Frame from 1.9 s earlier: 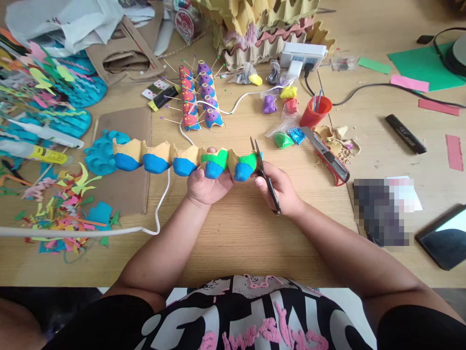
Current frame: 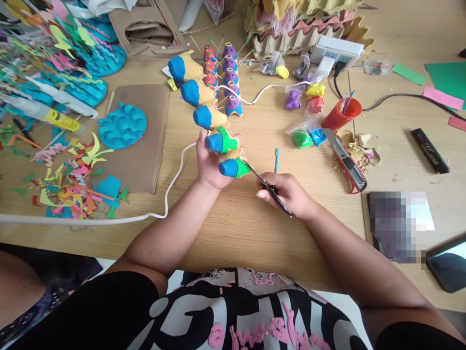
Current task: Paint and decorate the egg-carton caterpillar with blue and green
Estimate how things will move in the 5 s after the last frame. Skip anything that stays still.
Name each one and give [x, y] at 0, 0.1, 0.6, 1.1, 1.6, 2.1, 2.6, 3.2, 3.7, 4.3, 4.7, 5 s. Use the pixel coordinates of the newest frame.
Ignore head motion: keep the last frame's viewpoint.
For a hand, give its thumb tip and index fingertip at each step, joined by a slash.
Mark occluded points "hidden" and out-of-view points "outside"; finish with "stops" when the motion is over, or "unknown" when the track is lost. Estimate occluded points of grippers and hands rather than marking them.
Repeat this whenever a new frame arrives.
blue and green egg-carton strip: [208, 117] [207, 117] [207, 116] [205, 114] [209, 116] [213, 117] [230, 122] [260, 132] [262, 134] [272, 131] [265, 146] [264, 147]
black-handled scissors: [269, 189] [268, 189] [269, 188] [270, 185] [288, 165] [328, 156] [288, 156] [297, 168] [289, 190] stops
left hand: [195, 118]/[229, 129] [194, 118]/[229, 126] [193, 120]/[225, 132] [189, 117]/[223, 136] [199, 121]/[227, 134] [205, 118]/[232, 134] [227, 122]/[247, 137] [259, 135]/[265, 154] [261, 136]/[268, 155] [252, 134]/[267, 164] [243, 135]/[247, 143] [242, 136]/[244, 140]
right hand: [252, 198]/[265, 196] [251, 198]/[265, 196] [252, 198]/[267, 196] [253, 191]/[268, 190] [280, 157]/[277, 170] [372, 138]/[322, 143] [279, 159]/[288, 145] [293, 168]/[305, 167] [269, 167]/[273, 150] [259, 158]/[271, 147] [258, 164]/[265, 155] [285, 139]/[280, 149]

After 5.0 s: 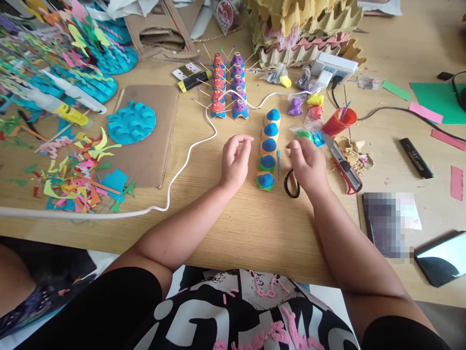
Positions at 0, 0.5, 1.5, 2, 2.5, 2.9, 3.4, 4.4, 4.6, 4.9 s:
plastic bag of green clay: [303, 135] [303, 135] [303, 135] [303, 135] [303, 135] [309, 138] [288, 144] [277, 160] [279, 159] [281, 157]
left hand: [250, 137]/[251, 141] [254, 142]/[253, 142] [253, 147]/[255, 143] [253, 147]/[255, 141] [256, 147]/[256, 142] [257, 148]/[258, 143] [264, 146]/[263, 145] [264, 149]/[265, 154] [269, 153]/[267, 155] [269, 154]/[269, 154]
right hand: [290, 141]/[283, 150] [308, 143]/[309, 128] [304, 145]/[300, 133] unknown

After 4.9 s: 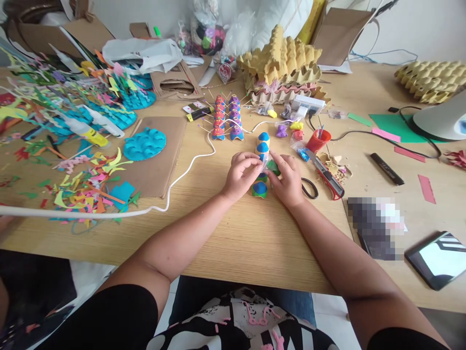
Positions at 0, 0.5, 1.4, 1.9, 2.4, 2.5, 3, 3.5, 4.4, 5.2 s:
plastic bag of green clay: [272, 166] [272, 165] [277, 159] [277, 159] [276, 160] [276, 158] [275, 152] [270, 147] stops
left hand: [262, 165]/[262, 166] [263, 163]/[264, 166] [268, 159]/[270, 162] [272, 160]/[269, 163] [273, 161]/[268, 164] [274, 161]/[268, 164] [273, 161]/[270, 164] [271, 157]/[268, 159] stops
right hand: [264, 170]/[266, 150] [269, 167]/[267, 149] [275, 164]/[273, 147] [276, 164]/[273, 148] [277, 164]/[272, 149] [277, 164]/[273, 149] [271, 165]/[272, 167] [287, 174]/[288, 163] [272, 154]/[275, 155] [274, 156]/[270, 163]

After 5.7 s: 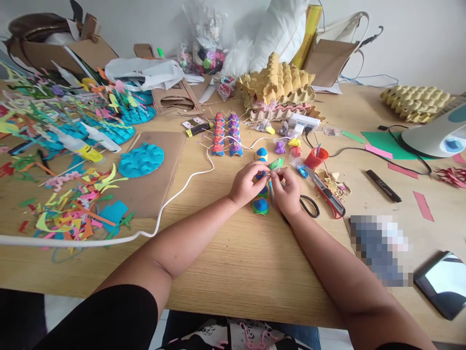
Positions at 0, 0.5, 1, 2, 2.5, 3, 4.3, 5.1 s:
left hand: [268, 175]/[269, 171] [268, 174]/[269, 173] [271, 176]/[268, 172] [268, 172]/[267, 172] [266, 173]/[266, 175] [265, 173]/[265, 176] [259, 166]/[258, 160] [263, 171]/[261, 170]
right hand: [271, 172]/[270, 178] [271, 170]/[272, 179] [273, 171]/[273, 180] [270, 172]/[269, 178] [270, 174]/[271, 182] [269, 175]/[273, 185] [270, 172]/[271, 164] [264, 175]/[268, 167]

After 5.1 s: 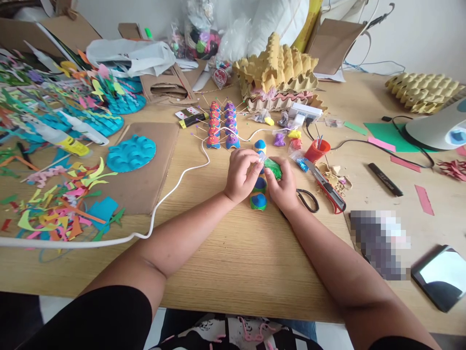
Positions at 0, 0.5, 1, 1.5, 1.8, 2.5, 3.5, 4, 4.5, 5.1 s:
plastic bag of green clay: [272, 167] [276, 170] [275, 165] [280, 168] [283, 166] [278, 170] stops
right hand: [263, 169]/[267, 161] [273, 164]/[272, 172] [264, 167]/[272, 157] [272, 163]/[274, 164] [275, 162]/[277, 162] [268, 168]/[270, 168] [269, 166]/[271, 167] stops

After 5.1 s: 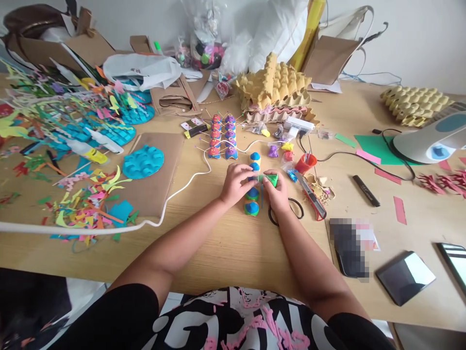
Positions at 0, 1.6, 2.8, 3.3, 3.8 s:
small piece of green clay: hidden hidden [253, 177] [237, 164] [252, 176]
left hand: [257, 181]/[257, 175] [259, 184]/[262, 178] [254, 177]/[254, 176] [239, 164]/[237, 164] [256, 179]/[253, 173]
right hand: [262, 177]/[264, 175] [261, 182]/[260, 183] [267, 174]/[265, 178] [274, 169]/[270, 178] [263, 174]/[263, 180]

